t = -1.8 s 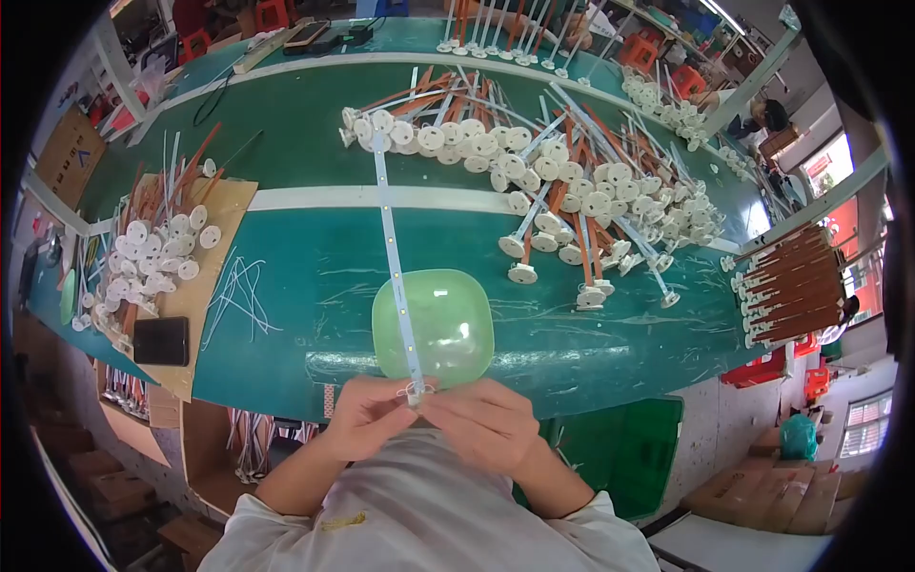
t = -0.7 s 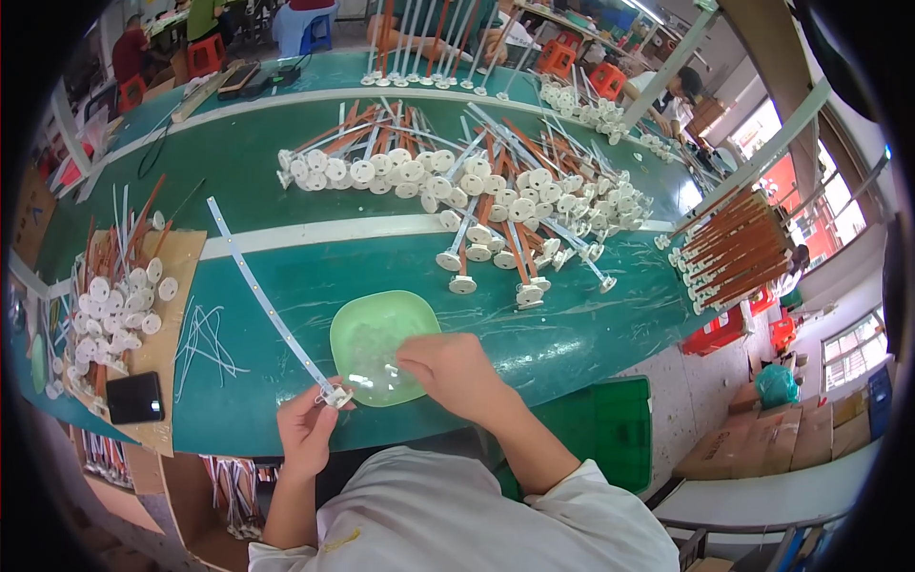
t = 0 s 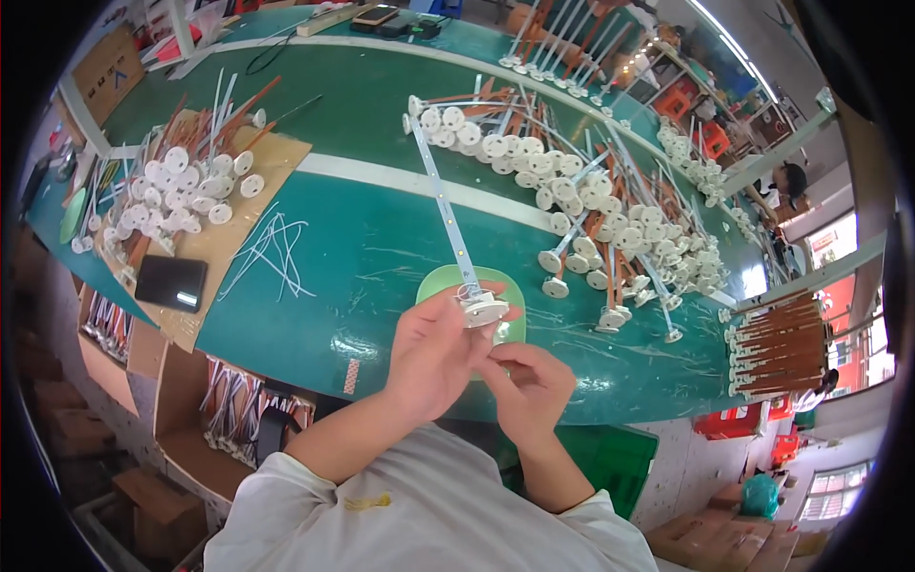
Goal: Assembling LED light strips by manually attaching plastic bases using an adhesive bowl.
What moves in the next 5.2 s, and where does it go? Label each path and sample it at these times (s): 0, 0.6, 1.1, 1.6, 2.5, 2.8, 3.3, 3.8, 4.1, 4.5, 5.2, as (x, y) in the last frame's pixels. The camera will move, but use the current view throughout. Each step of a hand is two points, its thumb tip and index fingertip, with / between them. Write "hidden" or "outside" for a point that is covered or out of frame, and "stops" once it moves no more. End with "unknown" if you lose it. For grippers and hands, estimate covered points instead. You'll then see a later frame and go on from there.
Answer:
LED strip with round white base: (446, 214) (373, 249) (373, 288) (321, 185) hidden hidden hidden hidden hidden hidden hidden
LED strip with round white base: hidden hidden hidden hidden hidden hidden hidden (690, 200) (741, 248) (559, 291) (457, 265)
left hand: (453, 298)/(497, 281) (441, 338)/(470, 297) (463, 365)/(479, 324) (357, 280)/(382, 256) (181, 123)/(158, 138) (299, 275)/(281, 291) (375, 341)/(355, 360) (378, 345)/(362, 360) (374, 350)/(360, 364) (486, 423)/(514, 394) (445, 408)/(471, 373)
right hand: (483, 363)/(491, 348) (499, 368)/(504, 365) (490, 368)/(488, 365) (644, 339)/(610, 376) (653, 367)/(640, 395) (657, 340)/(651, 363) (665, 239)/(669, 221) (675, 232)/(679, 235) (722, 255)/(722, 261) (540, 325)/(536, 317) (480, 400)/(492, 397)

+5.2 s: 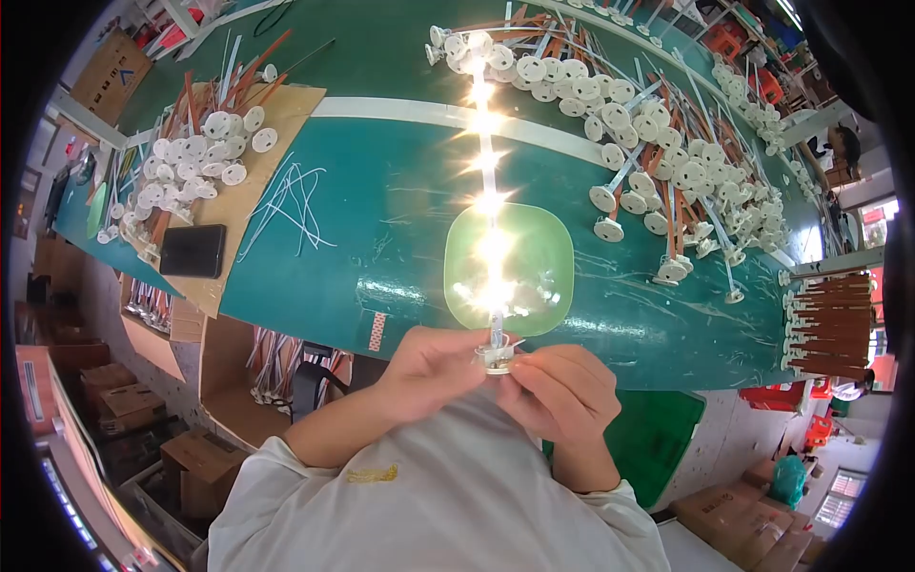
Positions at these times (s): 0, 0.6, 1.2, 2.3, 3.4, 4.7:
LED strip with round white base: (490, 203) (328, 148) (351, 147) (326, 169) (320, 232) (199, 175)
left hand: (475, 371)/(509, 330) (413, 303)/(414, 258) (418, 306)/(421, 264) (391, 316)/(421, 244) (452, 371)/(460, 299) (185, 260)/(212, 232)
right hand: (516, 364)/(528, 363) (530, 266)/(536, 254) (533, 268)/(532, 259) (465, 329)/(466, 319) (476, 351)/(473, 344) outside/(660, 571)

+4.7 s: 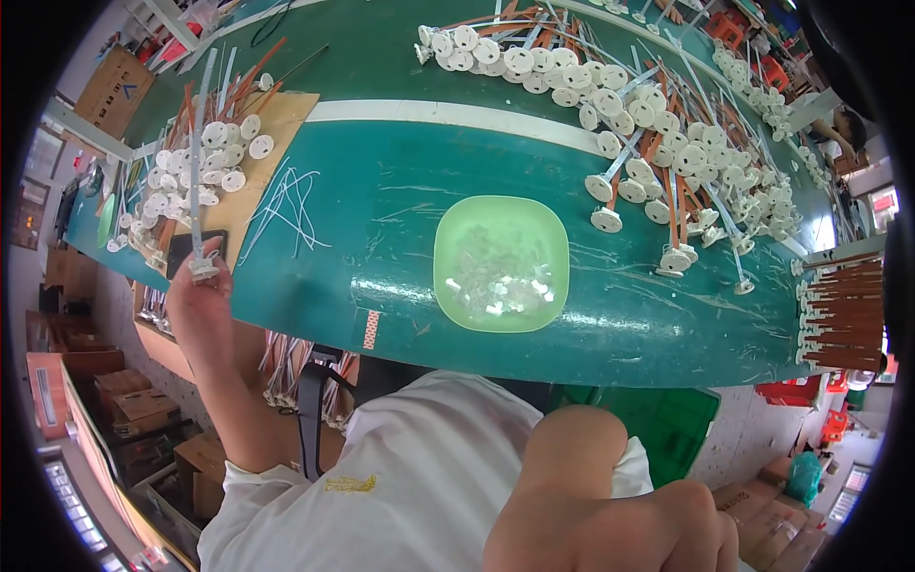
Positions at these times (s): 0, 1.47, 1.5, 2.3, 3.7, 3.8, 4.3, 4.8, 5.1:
LED strip with round white base: hidden hidden hidden (434, 177) (489, 195) (486, 186) (346, 171) (377, 163) (379, 167)
left hand: (185, 263)/(210, 237) (313, 229)/(301, 212) (370, 257)/(367, 244) (466, 352)/(489, 304) (450, 397)/(488, 343) (447, 383)/(478, 324) (413, 331)/(424, 284) (433, 319)/(447, 269) (434, 328)/(445, 277)

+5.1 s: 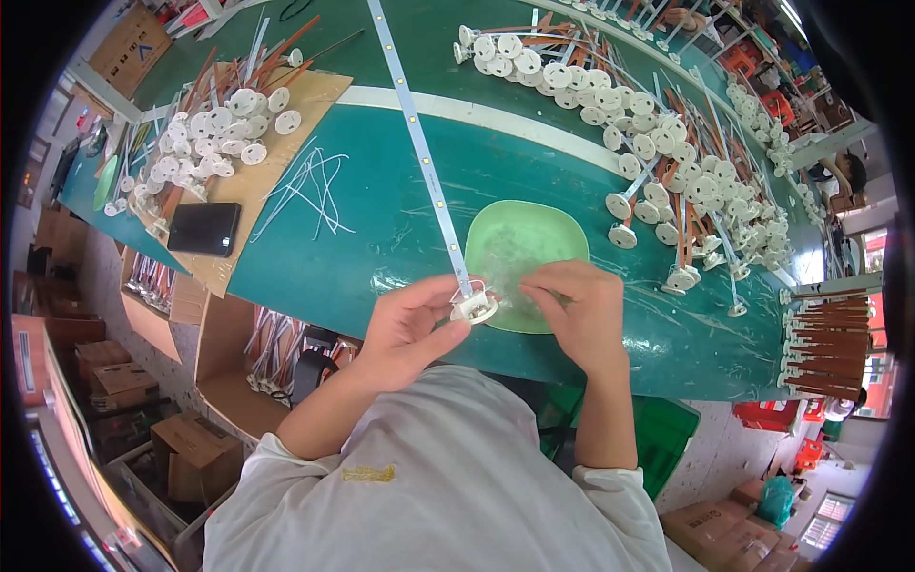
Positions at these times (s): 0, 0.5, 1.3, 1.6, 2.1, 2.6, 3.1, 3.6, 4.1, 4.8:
LED strip with round white base: (425, 160) (459, 170) (419, 171) (405, 175) (378, 225) (368, 228) (162, 73) hidden hidden hidden
left hand: (464, 325)/(478, 275) (478, 287)/(517, 239) (455, 308)/(486, 238) (450, 327)/(492, 250) (481, 331)/(494, 264) (463, 334)/(473, 282) (246, 135)/(243, 109) (177, 109)/(163, 116) (418, 274)/(415, 268) (507, 333)/(512, 325)
right hand: (536, 294)/(533, 286) (476, 342)/(477, 330) (479, 357)/(485, 340) (486, 354)/(491, 344) (516, 330)/(520, 316) (489, 329)/(491, 319) (607, 331)/(608, 325) (665, 256)/(666, 256) (639, 127)/(647, 107) (657, 238)/(673, 215)

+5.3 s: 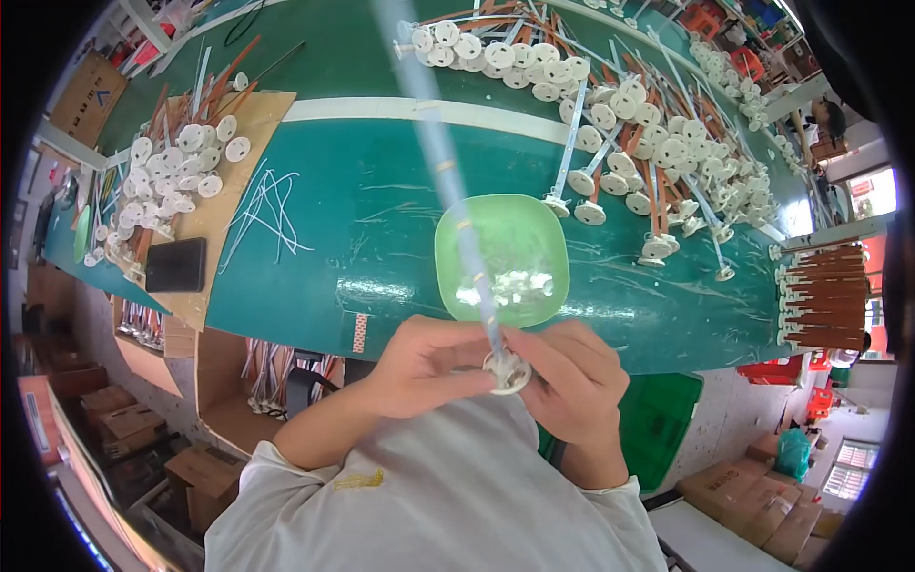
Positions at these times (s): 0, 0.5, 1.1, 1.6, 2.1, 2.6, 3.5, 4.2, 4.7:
LED strip with round white base: (453, 200) (437, 216) (431, 202) (455, 201) (414, 222) (541, 191) (567, 209) (560, 216) (552, 218)
left hand: (493, 380)/(517, 330) (461, 385)/(486, 331) (457, 395)/(480, 330) (458, 393)/(472, 345) (460, 377)/(481, 321) (473, 386)/(493, 360) (492, 371)/(526, 347) (485, 360)/(512, 339) (491, 352)/(505, 349)
right hand: (515, 354)/(514, 337) (489, 376)/(492, 363) (480, 387)/(493, 369) (484, 376)/(490, 366) (491, 363)/(493, 344) (490, 339)/(483, 322) (516, 349)/(508, 339) (507, 341)/(502, 333) (503, 337)/(498, 327)

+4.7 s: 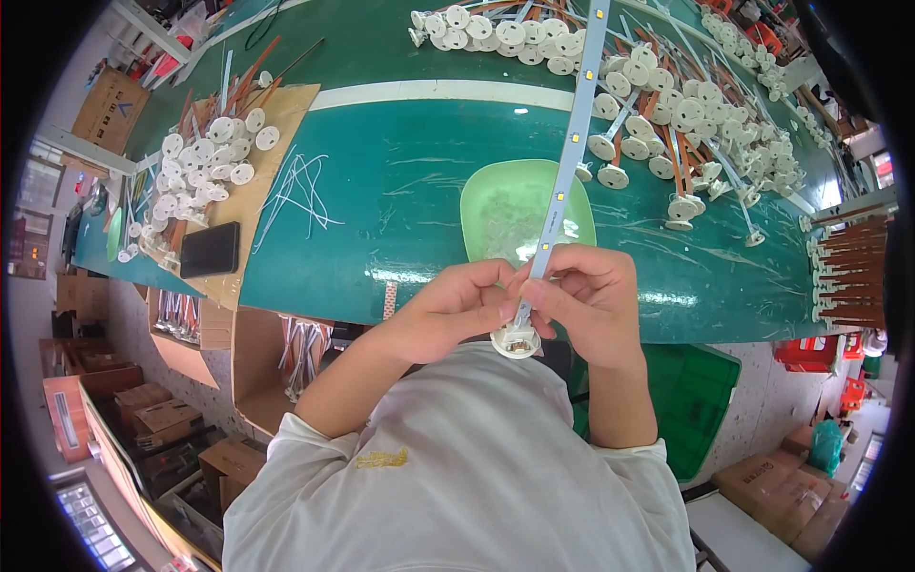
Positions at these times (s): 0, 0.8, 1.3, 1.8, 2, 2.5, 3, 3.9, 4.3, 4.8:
LED strip with round white base: (570, 166) (655, 98) (502, 90) (425, 86) (443, 78) (463, 22) (557, 91) (564, 94) (617, 155) (612, 88)
left hand: (519, 304)/(533, 302) (504, 253)/(503, 213) (463, 235)/(462, 186) (418, 221)/(441, 173) (426, 221)/(449, 172) (437, 239)/(459, 193) (468, 273)/(486, 228) (480, 274)/(496, 219) (482, 310)/(512, 239) (487, 272)/(504, 222)
right hand: (530, 286)/(524, 276) (653, 277)/(671, 256) outside outside (596, 459)/(600, 440) (533, 267)/(536, 244) (508, 249)/(505, 236) (513, 247)/(515, 239) (502, 308)/(494, 292) (524, 254)/(521, 219)

